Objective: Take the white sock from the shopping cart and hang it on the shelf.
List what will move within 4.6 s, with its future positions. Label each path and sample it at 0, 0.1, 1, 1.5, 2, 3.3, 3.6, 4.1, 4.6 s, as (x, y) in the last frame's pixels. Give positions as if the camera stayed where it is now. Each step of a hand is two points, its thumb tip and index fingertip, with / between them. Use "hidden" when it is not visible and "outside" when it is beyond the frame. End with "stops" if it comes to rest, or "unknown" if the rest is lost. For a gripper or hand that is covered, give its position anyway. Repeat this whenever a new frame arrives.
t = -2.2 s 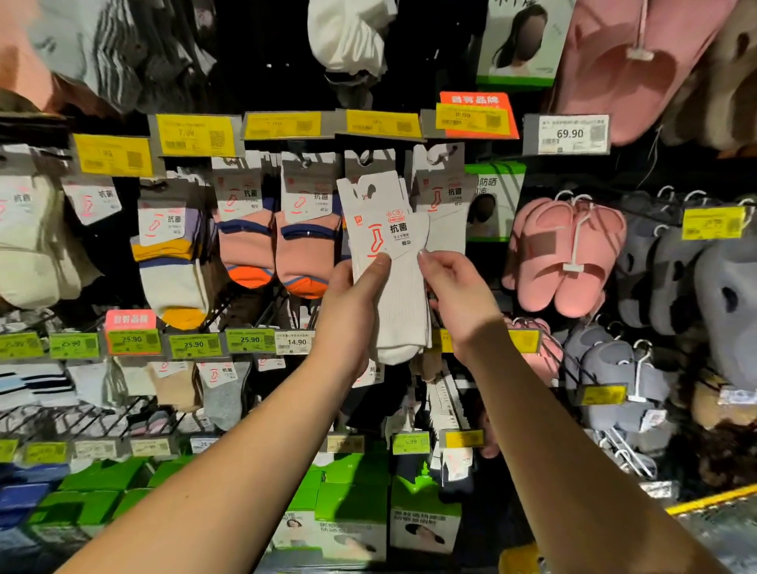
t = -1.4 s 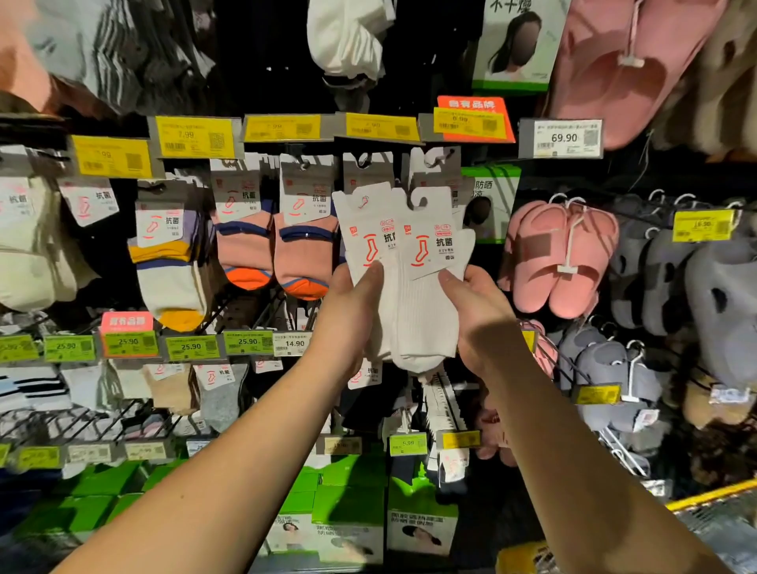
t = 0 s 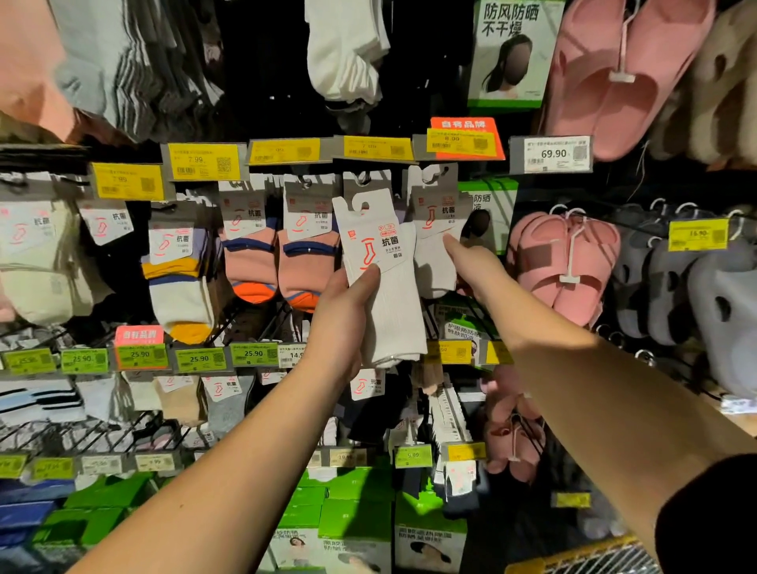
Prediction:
white sock pack: (382, 275) (381, 275) (435, 278) (448, 245) (441, 245) hidden hidden hidden hidden
left hand: (375, 270)/(380, 258) (374, 271)/(379, 259) (424, 279)/(432, 277) (432, 261)/(432, 268) (430, 269)/(421, 263) outside outside outside outside
right hand: (441, 227)/(451, 252) (444, 241)/(455, 268) (453, 268)/(441, 269) (466, 215)/(461, 222) (455, 219)/(456, 244) outside outside outside outside

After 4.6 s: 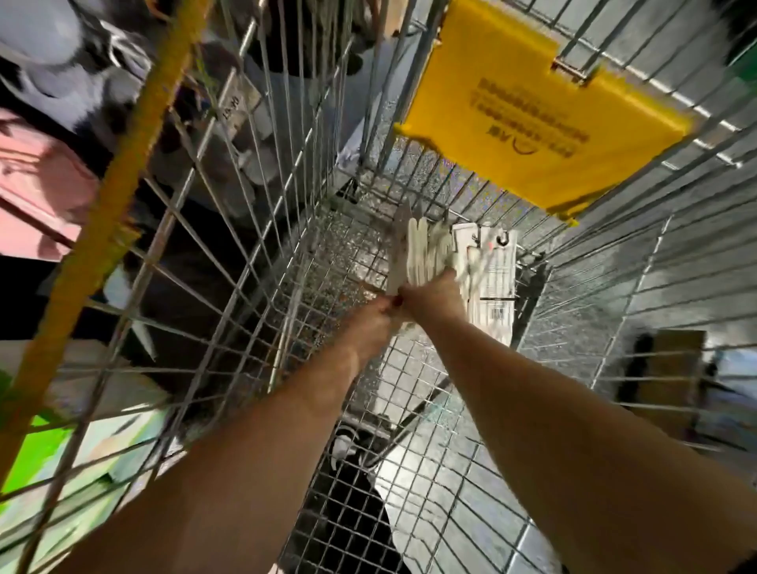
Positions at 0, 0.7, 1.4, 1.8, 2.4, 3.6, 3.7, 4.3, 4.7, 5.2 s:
white sock pack: (405, 266) (382, 375) hidden hidden hidden hidden hidden hidden hidden hidden
left hand: (412, 309)/(419, 306) (369, 418)/(372, 439) unknown
right hand: (399, 286)/(438, 280) (376, 416)/(392, 418) unknown

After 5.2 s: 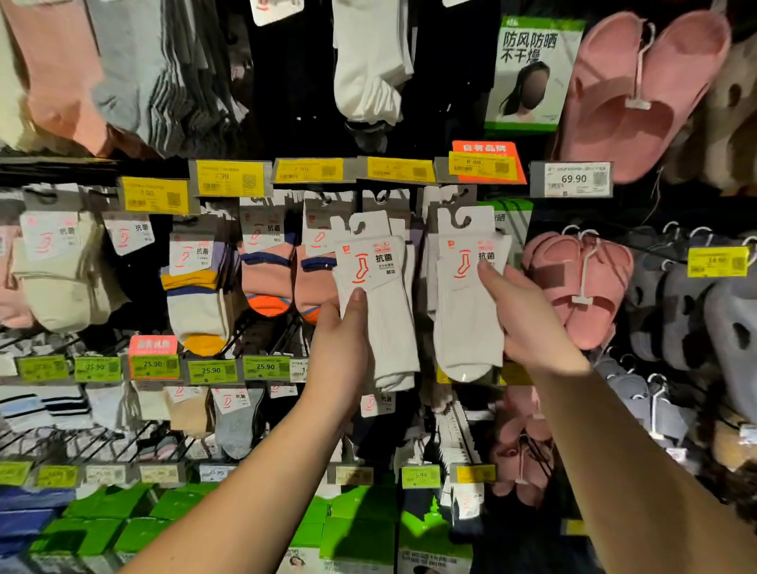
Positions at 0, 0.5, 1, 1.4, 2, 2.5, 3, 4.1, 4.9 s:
white sock pack: (466, 296) (464, 266) (450, 263) (457, 256) (457, 256) hidden hidden hidden hidden
white sock pack: (378, 302) (386, 302) (389, 302) (391, 306) (403, 312) (456, 283) (461, 262) (457, 213) hidden
white sock pack: hidden hidden hidden hidden hidden (384, 304) (390, 298) (447, 307) (459, 268)
left hand: (354, 286)/(362, 291) (363, 291)/(371, 290) (366, 290)/(373, 287) (370, 295)/(376, 294) (394, 307)/(376, 306) (372, 303)/(372, 298) (377, 287)/(375, 287) (436, 299)/(442, 295) (453, 306)/(438, 295)
right hand: (479, 264)/(462, 264) (468, 228)/(467, 246) (463, 232)/(480, 260) (440, 275)/(436, 293) (410, 312)/(413, 308) (464, 271)/(459, 273) (470, 241)/(471, 270) (468, 285)/(462, 302) (472, 239)/(480, 262)

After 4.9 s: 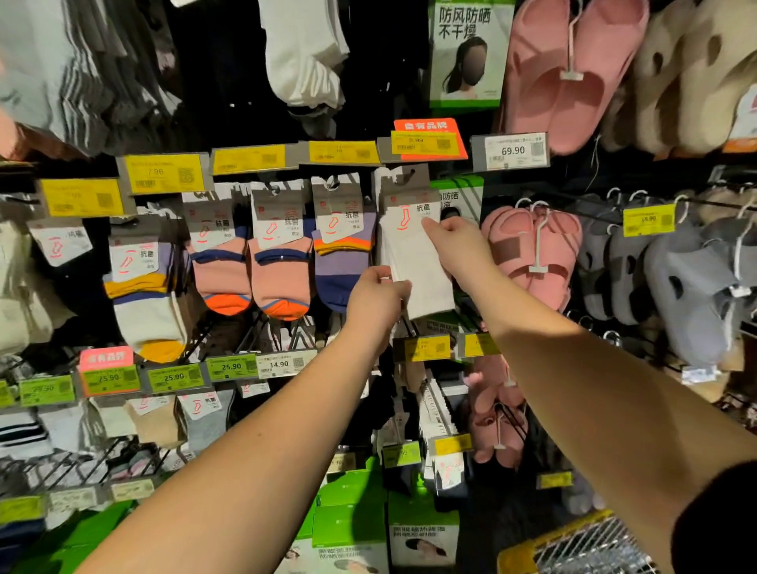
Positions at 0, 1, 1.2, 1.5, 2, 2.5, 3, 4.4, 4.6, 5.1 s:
white sock pack: hidden outside outside outside outside outside outside (420, 372) (406, 354) (424, 252)
white sock pack: hidden hidden hidden hidden hidden hidden hidden hidden (358, 322) (340, 286)
left hand: (410, 285)/(397, 276) (509, 488)/(513, 488) (585, 546)/(585, 550) outside outside outside outside (426, 378)/(411, 359) (374, 332)/(372, 331) (320, 283)/(323, 281)
right hand: (424, 217)/(434, 239) (561, 553)/(558, 554) outside outside outside outside outside (422, 352)/(412, 345) (409, 327)/(408, 323) (427, 223)/(420, 225)

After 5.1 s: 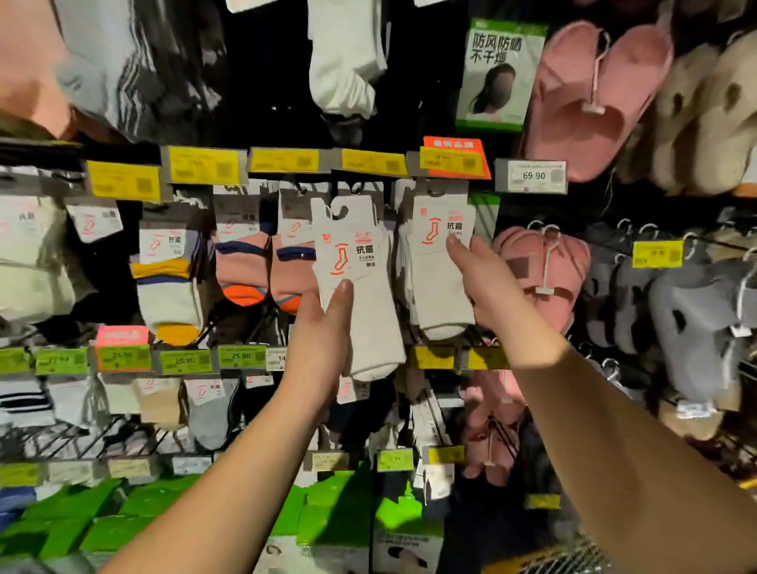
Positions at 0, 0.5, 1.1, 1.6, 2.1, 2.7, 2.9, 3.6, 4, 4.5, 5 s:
white sock pack: (440, 263) (426, 251) (433, 243) (433, 243) hidden hidden hidden hidden hidden hidden hidden
white sock pack: (358, 288) (367, 276) (370, 290) (391, 302) (444, 257) (427, 249) (428, 245) hidden hidden hidden hidden
white sock pack: hidden hidden hidden (353, 269) (369, 290) (381, 291) (384, 293) (431, 274) (439, 257) (429, 254) (430, 253)
left hand: (341, 283)/(342, 282) (351, 265)/(351, 265) (356, 286)/(359, 280) (390, 297)/(369, 293) (351, 283)/(356, 282) (359, 283)/(367, 285) (364, 284)/(371, 285) (420, 278)/(415, 284) (422, 287)/(412, 274) (413, 282)/(405, 270) (361, 330)/(363, 326)
right hand: (445, 236)/(438, 237) (428, 224)/(441, 249) (412, 274)/(407, 289) (396, 296)/(390, 291) (448, 230)/(444, 232) (431, 233)/(444, 259) (434, 243)/(456, 260) (444, 250)/(438, 266) (450, 226)/(459, 251) (438, 224)/(450, 247) (454, 301)/(470, 310)

